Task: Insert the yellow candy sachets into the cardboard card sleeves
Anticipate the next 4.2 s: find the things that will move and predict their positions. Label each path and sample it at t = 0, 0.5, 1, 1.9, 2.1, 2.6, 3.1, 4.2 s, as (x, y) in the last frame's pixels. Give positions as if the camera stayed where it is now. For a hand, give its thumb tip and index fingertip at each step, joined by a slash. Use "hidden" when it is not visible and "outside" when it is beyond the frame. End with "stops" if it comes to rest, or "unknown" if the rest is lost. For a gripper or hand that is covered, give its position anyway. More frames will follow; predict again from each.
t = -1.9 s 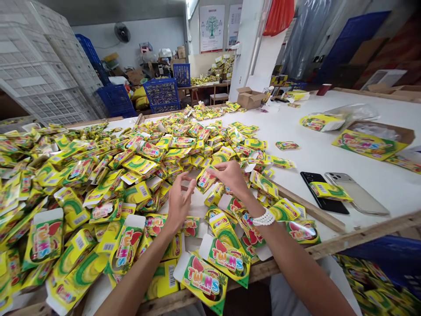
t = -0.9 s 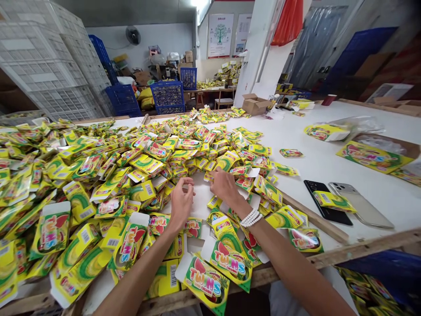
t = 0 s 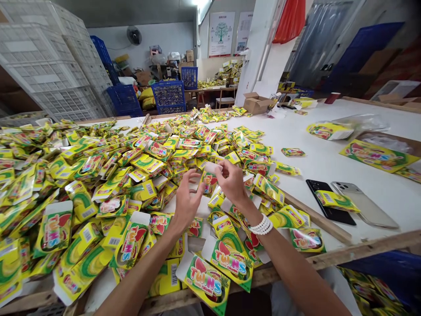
yellow-green Twins candy sleeve: (209, 179) (201, 183) (203, 186) (203, 187) (202, 188) (199, 190) (201, 194) (199, 194)
left hand: (203, 183)/(198, 172) (203, 182)/(195, 170) (206, 187)/(199, 171) (202, 191)/(200, 177) (200, 191)/(200, 177) (196, 192)/(196, 178) (205, 185)/(203, 177) (199, 178)/(201, 180)
right hand: (216, 167)/(215, 171) (204, 174)/(204, 171) (205, 177)/(203, 175) (207, 169)/(207, 176) (204, 175)/(203, 174) (205, 181)/(202, 180) (199, 185)/(196, 179) (198, 182)/(196, 178)

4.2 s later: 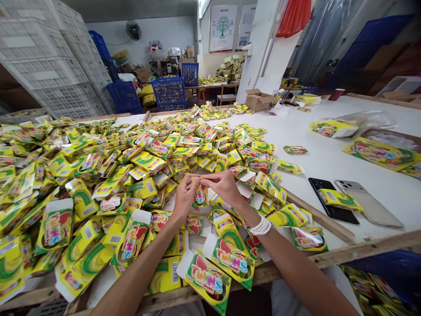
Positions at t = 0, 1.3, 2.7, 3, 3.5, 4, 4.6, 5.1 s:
yellow-green Twins candy sleeve: hidden hidden (201, 183) (201, 182) (206, 184) (205, 188) (205, 193) (203, 194)
left hand: (200, 176)/(202, 178) (200, 180)/(198, 178) (208, 180)/(193, 168) (207, 179)/(197, 171) (208, 183)/(199, 168) (206, 187)/(201, 171) (207, 182)/(205, 178) (203, 179)/(200, 181)
right hand: (199, 180)/(197, 176) (222, 163)/(225, 152) (204, 177)/(201, 171) (205, 177)/(201, 172) (212, 163)/(209, 159) (206, 175)/(206, 171) (206, 180)/(203, 177) (200, 185)/(197, 177)

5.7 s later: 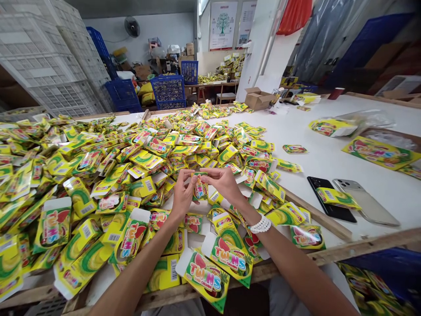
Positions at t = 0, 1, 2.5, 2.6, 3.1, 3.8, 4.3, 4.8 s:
yellow-green Twins candy sleeve: hidden hidden (204, 176) (203, 177) (202, 182) (203, 187) (202, 189) (201, 192)
left hand: (199, 175)/(195, 176) (196, 177)/(193, 174) (205, 177)/(197, 167) (205, 178)/(197, 166) (204, 178)/(195, 167) (201, 174)/(201, 172) (198, 175)/(200, 175) (198, 175)/(199, 176)
right hand: (198, 178)/(198, 171) (223, 169)/(224, 159) (202, 174)/(206, 163) (203, 176)/(204, 167) (203, 177)/(204, 157) (202, 172)/(202, 173) (203, 174)/(199, 175) (200, 181)/(196, 176)

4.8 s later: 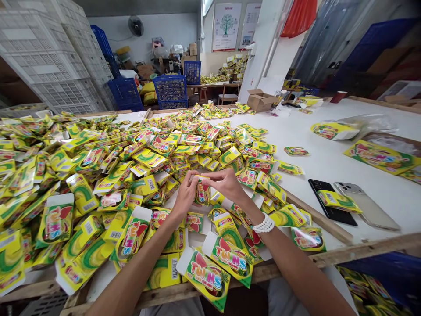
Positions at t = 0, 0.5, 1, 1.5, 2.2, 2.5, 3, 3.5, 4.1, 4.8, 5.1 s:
yellow-green Twins candy sleeve: (203, 191) (204, 190) (205, 191) (206, 191) (208, 195) (208, 194) (205, 191) (204, 184) (203, 185) (196, 183) (195, 180)
left hand: (200, 175)/(201, 176) (204, 176)/(200, 177) (206, 177)/(202, 178) (208, 179)/(202, 176) (210, 187)/(205, 176) (209, 187)/(205, 176) (206, 183)/(201, 176) (207, 192)/(204, 173) (206, 191)/(202, 174) (201, 188)/(195, 173) (201, 185)/(192, 168)
right hand: (202, 180)/(198, 175) (203, 179)/(201, 173) (204, 179)/(203, 174) (205, 178)/(204, 176) (207, 183)/(207, 181) (206, 183)/(206, 180) (204, 179)/(205, 177) (207, 173)/(205, 173) (206, 174)/(204, 174) (200, 182)/(197, 173) (202, 178)/(199, 168)

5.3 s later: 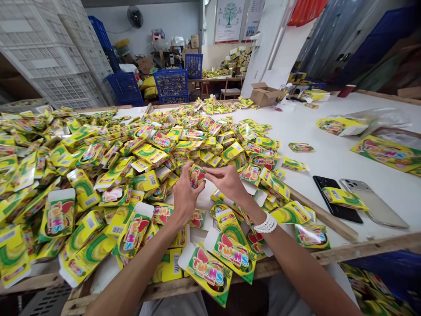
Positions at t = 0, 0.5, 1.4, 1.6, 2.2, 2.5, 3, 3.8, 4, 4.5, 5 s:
yellow-green Twins candy sleeve: (197, 176) (200, 173) (200, 177) (199, 176) (198, 176) (207, 183) hidden hidden hidden hidden hidden
yellow-green Twins candy sleeve: (229, 223) (229, 223) (229, 223) (229, 223) (229, 223) (229, 223) (229, 223) (229, 223) (223, 216) (215, 183) (201, 176)
left hand: (202, 181)/(194, 162) (206, 179)/(197, 162) (201, 183)/(200, 166) (202, 183)/(200, 165) (202, 181)/(195, 164) (213, 184)/(210, 164) (197, 170)/(196, 165) (199, 174)/(200, 172) (201, 174)/(201, 172) (211, 175)/(212, 176) (200, 171)/(191, 163)
right hand: (203, 175)/(200, 168) (210, 165)/(206, 163) (205, 172)/(201, 170) (203, 173)/(199, 165) (203, 174)/(200, 169) (203, 173)/(205, 170) (266, 139)/(236, 146) (222, 217)/(206, 207) (214, 196)/(207, 190) (219, 160)/(218, 155) (200, 177)/(205, 162)

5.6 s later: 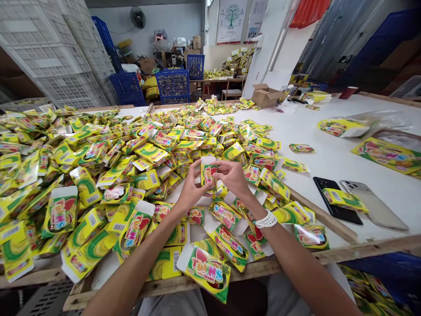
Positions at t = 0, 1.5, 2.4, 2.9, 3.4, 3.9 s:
yellow-green Twins candy sleeve: (209, 176) (210, 184) (210, 191) stops
left hand: (217, 181)/(202, 161) (217, 191)/(210, 171) (216, 184)/(210, 181) (213, 179)/(208, 179) (209, 176)/(207, 179) (203, 173)/(203, 179)
right hand: (212, 174)/(208, 165) (211, 171)/(214, 171) (211, 180)/(210, 177) (210, 179)/(208, 177) (207, 177)/(208, 177) (205, 179)/(203, 177)

